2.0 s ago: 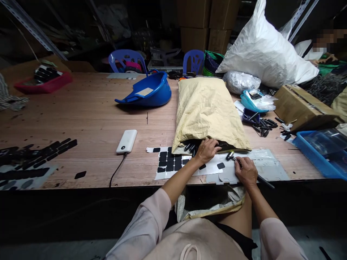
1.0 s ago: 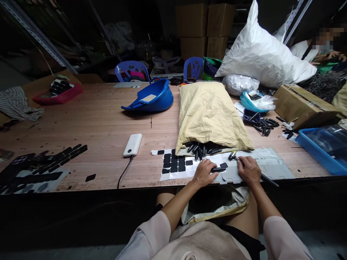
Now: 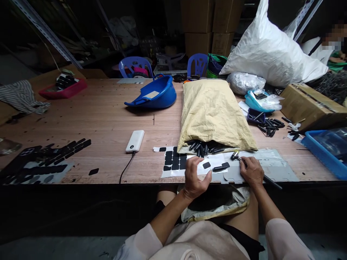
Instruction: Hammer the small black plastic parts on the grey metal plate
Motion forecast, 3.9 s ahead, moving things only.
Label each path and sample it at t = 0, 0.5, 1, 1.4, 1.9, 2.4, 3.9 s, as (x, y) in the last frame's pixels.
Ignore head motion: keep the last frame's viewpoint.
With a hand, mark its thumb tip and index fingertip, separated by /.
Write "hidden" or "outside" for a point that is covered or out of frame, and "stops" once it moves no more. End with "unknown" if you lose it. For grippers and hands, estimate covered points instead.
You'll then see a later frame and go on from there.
small metal hammer: (252, 168) (252, 168) (253, 168) (252, 169) (254, 168) (248, 184) (259, 165)
black plastic part: (219, 169) (219, 169) (219, 169) (220, 169) (222, 166) (221, 167) (227, 194)
left hand: (208, 172)/(204, 161) (208, 157)/(208, 148) (205, 133)/(203, 123) (222, 172)/(221, 165) (220, 169)/(219, 165) (221, 169)/(220, 165) (225, 193)/(225, 187)
right hand: (241, 160)/(241, 158) (241, 160)/(241, 158) (241, 161)/(241, 158) (242, 161)/(241, 158) (243, 160)/(245, 161) (242, 178)/(241, 171) (248, 156)/(248, 152)

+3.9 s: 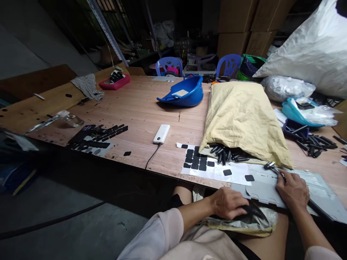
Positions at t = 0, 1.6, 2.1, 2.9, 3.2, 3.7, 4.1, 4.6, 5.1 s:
small metal hammer: (293, 187) (294, 187) (292, 187) (293, 187) (292, 186) (292, 186) (273, 198) (267, 198) (283, 190)
black plastic part: hidden hidden hidden (223, 155) (223, 156) (238, 179) stops
right hand: (279, 174)/(279, 169) (279, 173)/(281, 170) (280, 174)/(281, 170) (279, 174)/(280, 172) (279, 175)/(279, 172) (280, 175)/(281, 173) (267, 188)/(263, 180) (258, 190)/(253, 177) (271, 178)/(269, 171)

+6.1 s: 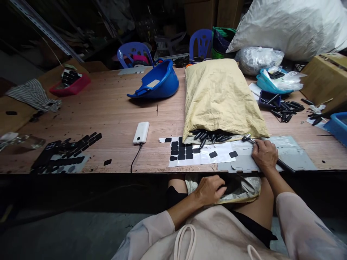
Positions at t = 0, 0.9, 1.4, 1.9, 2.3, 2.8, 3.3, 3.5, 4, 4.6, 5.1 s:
small metal hammer: (265, 151) (264, 151) (263, 151) (264, 152) (264, 152) (264, 151) (256, 164) (252, 168) (248, 168) (266, 154) (266, 153)
black plastic part: hidden (197, 145) (227, 155) (227, 156) (227, 156) (227, 155) (228, 154) (226, 154) (226, 153) (227, 153) (234, 194)
left hand: (222, 185)/(223, 184) (198, 148)/(194, 148) (224, 158)/(223, 156) (225, 160)/(225, 154) (225, 159)/(225, 155) (225, 158)/(225, 155) (226, 157)/(225, 153) (225, 157)/(225, 153) (225, 156)/(225, 153) (225, 156)/(224, 153) (227, 194)/(229, 188)
right hand: (254, 144)/(254, 141) (254, 144)/(254, 142) (254, 144)/(254, 142) (254, 144)/(254, 142) (254, 146)/(254, 142) (254, 144)/(254, 142) (249, 156)/(245, 152) (245, 162)/(241, 154) (239, 161)/(235, 153) (256, 146)/(255, 142) (255, 147)/(255, 143)

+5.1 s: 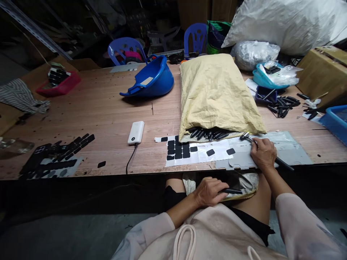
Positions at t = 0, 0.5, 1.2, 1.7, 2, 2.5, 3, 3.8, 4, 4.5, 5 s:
small metal hammer: (263, 149) (262, 150) (263, 151) (263, 150) (263, 150) (263, 150) (265, 152) (246, 166) (243, 169) (266, 147) (265, 146)
black plastic part: hidden hidden (223, 140) (227, 156) (226, 155) (226, 156) (225, 152) (225, 153) (223, 152) (226, 153) (225, 189)
left hand: (225, 191)/(227, 186) (224, 193)/(227, 191) (221, 145)/(221, 142) (226, 160)/(225, 155) (227, 160)/(225, 154) (226, 159)/(224, 154) (224, 156)/(224, 152) (226, 155)/(224, 152) (225, 155)/(224, 153) (226, 156)/(224, 152) (223, 192)/(223, 186)
right hand: (253, 144)/(252, 139) (253, 144)/(252, 140) (252, 144)/(252, 140) (253, 143)/(252, 140) (252, 143)/(252, 140) (253, 142)/(253, 140) (255, 143)/(253, 140) (239, 160)/(235, 151) (235, 161)/(230, 153) (256, 138)/(255, 135) (254, 139)/(255, 136)

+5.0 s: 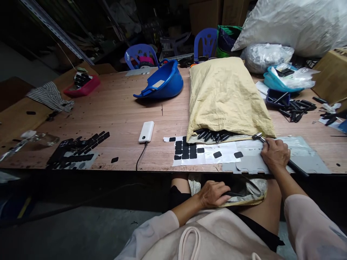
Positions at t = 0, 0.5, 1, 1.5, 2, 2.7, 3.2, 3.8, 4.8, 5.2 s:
small metal hammer: (276, 152) (275, 152) (275, 151) (275, 151) (259, 168) (254, 171) (275, 151) stops
black plastic part: hidden hidden (205, 145) (233, 155) (232, 155) (231, 155) (234, 153) hidden hidden hidden
black plastic part: hidden hidden hidden hidden hidden hidden hidden hidden (220, 151) (234, 157)
left hand: (229, 196)/(229, 190) (216, 152)/(216, 149) (205, 148)/(204, 146) (231, 157)/(231, 154) (232, 157)/(232, 155) (233, 158)/(232, 154) (234, 155)/(231, 153) (218, 192)/(217, 187) (218, 153)/(215, 152) (233, 159)/(231, 156)
right hand: (264, 143)/(265, 140) (264, 143)/(265, 141) (264, 144)/(265, 141) (265, 143)/(265, 140) (252, 160)/(247, 155) (245, 161)/(241, 155) (263, 141)/(264, 139) stops

